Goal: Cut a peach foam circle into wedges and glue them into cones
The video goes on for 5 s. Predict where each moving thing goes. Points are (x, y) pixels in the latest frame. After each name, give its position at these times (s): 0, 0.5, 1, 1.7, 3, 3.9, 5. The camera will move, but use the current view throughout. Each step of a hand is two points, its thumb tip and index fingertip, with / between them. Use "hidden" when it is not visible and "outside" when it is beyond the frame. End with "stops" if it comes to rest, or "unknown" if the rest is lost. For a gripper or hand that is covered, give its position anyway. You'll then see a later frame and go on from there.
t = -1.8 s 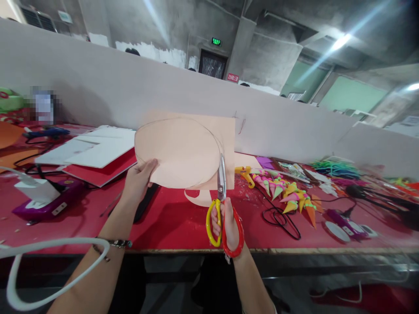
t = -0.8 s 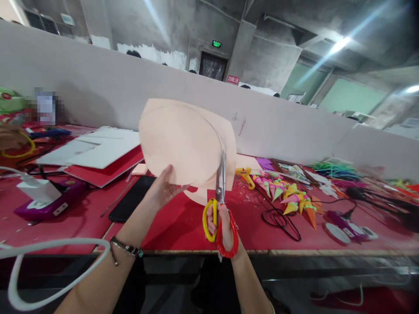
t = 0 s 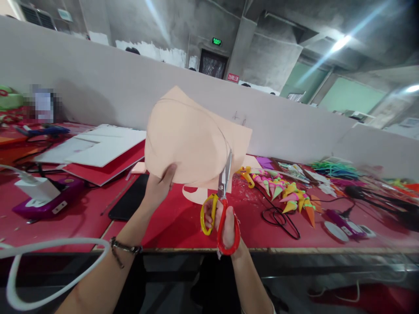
left hand: (175, 167)/(172, 181) (178, 169)/(174, 181) (171, 166)/(165, 181) (172, 170)/(165, 181) (165, 164)/(169, 166) unknown

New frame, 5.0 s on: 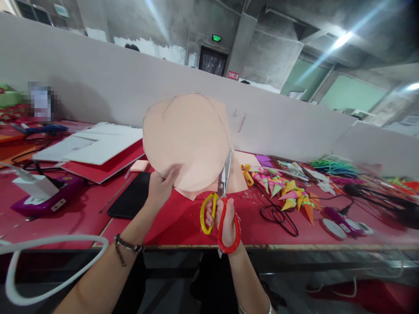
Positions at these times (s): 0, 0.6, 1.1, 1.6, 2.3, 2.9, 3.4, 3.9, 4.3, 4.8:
peach foam circle: (187, 143) (181, 141) (186, 148) (189, 148) (188, 147) (178, 147) (183, 148) (182, 150) (179, 150) (183, 157)
left hand: (179, 168)/(180, 172) (170, 163)/(173, 166) (171, 166)/(172, 173) (176, 167)/(177, 171) (175, 167)/(176, 173) (161, 159)/(165, 159) (166, 163)/(168, 168) (165, 163)/(167, 166) (161, 163)/(164, 163) (165, 166)/(167, 166)

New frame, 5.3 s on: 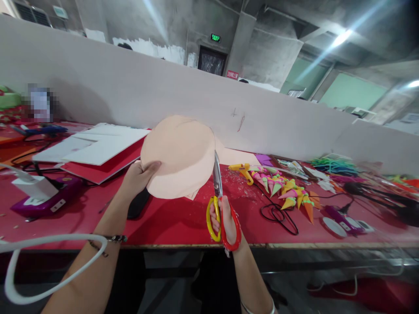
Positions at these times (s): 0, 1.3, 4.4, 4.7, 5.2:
peach foam circle: (178, 156) (182, 157) (177, 177) (173, 166) (156, 150)
left hand: (161, 164)/(162, 165) (165, 165)/(168, 166) (160, 175)/(158, 181) (156, 172)/(155, 174) (147, 163)/(146, 167)
right hand: (224, 197)/(212, 211) (226, 196)/(214, 211) (221, 198)/(226, 213) stops

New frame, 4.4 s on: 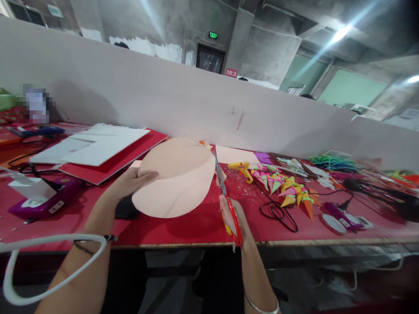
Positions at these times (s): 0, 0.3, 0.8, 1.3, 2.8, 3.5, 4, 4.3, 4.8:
scissors with red and yellow handles: (225, 197) (226, 198) (223, 197) (262, 200) (258, 203) stops
peach foam circle: (175, 176) (171, 166) (153, 150) hidden (158, 168) stops
peach foam offcuts: hidden (194, 184) (194, 184) (194, 184) (188, 202) (189, 209) (184, 213) (192, 199) (187, 183)
left hand: (158, 175)/(157, 181) (155, 172)/(154, 174) (145, 163)/(144, 167) unknown
right hand: (220, 197)/(225, 211) (221, 199)/(227, 211) (221, 203)/(225, 210) (260, 208)/(263, 209) (194, 206)/(187, 207) (186, 199)/(186, 205) (178, 201)/(173, 204) (194, 184)/(190, 180) (187, 200)/(192, 195)

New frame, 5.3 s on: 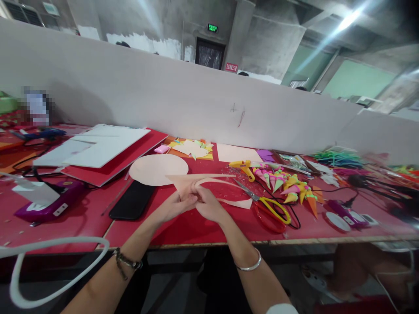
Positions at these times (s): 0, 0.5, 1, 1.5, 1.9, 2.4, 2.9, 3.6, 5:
peach foam offcuts: (189, 186) (181, 178) (182, 186) (180, 191) (180, 191) (175, 189) (155, 182) (181, 197) (190, 197)
left hand: (196, 197)/(198, 191) (179, 177)/(184, 176) unknown
right hand: (191, 197)/(191, 199) (181, 200)/(181, 189) (194, 197)/(192, 190) (237, 200)/(234, 195) (238, 196)/(239, 201) (223, 194)/(220, 196) (229, 185)/(227, 190) (191, 192)/(187, 197) (197, 198)/(200, 205)

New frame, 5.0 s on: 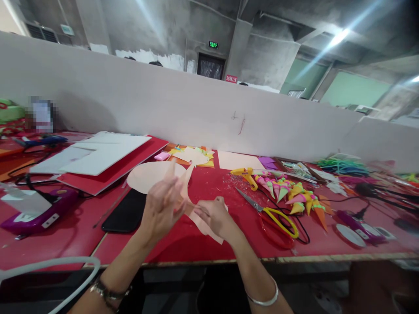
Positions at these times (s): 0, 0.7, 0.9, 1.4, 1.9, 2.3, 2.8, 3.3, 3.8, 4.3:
peach foam offcuts: (189, 208) (193, 222) (193, 222) (194, 223) (214, 213) (207, 208) (197, 221) (196, 221) (190, 216) (193, 207)
left hand: (185, 202)/(181, 183) (193, 213)/(184, 224) (193, 209)/(183, 221) (193, 208)/(188, 219) (180, 190)/(174, 203) (193, 187)/(190, 194) (195, 190)/(194, 198) (194, 187)/(195, 195) (194, 185)/(196, 193) (200, 196)/(197, 203)
right hand: (196, 209)/(199, 217) (196, 215)/(198, 222) (196, 213)/(199, 222) (196, 213)/(202, 222) (216, 194)/(225, 203) (208, 189)/(209, 199) (196, 192)/(196, 198) (197, 190)/(199, 197) (198, 189)/(199, 186) (207, 194)/(206, 192)

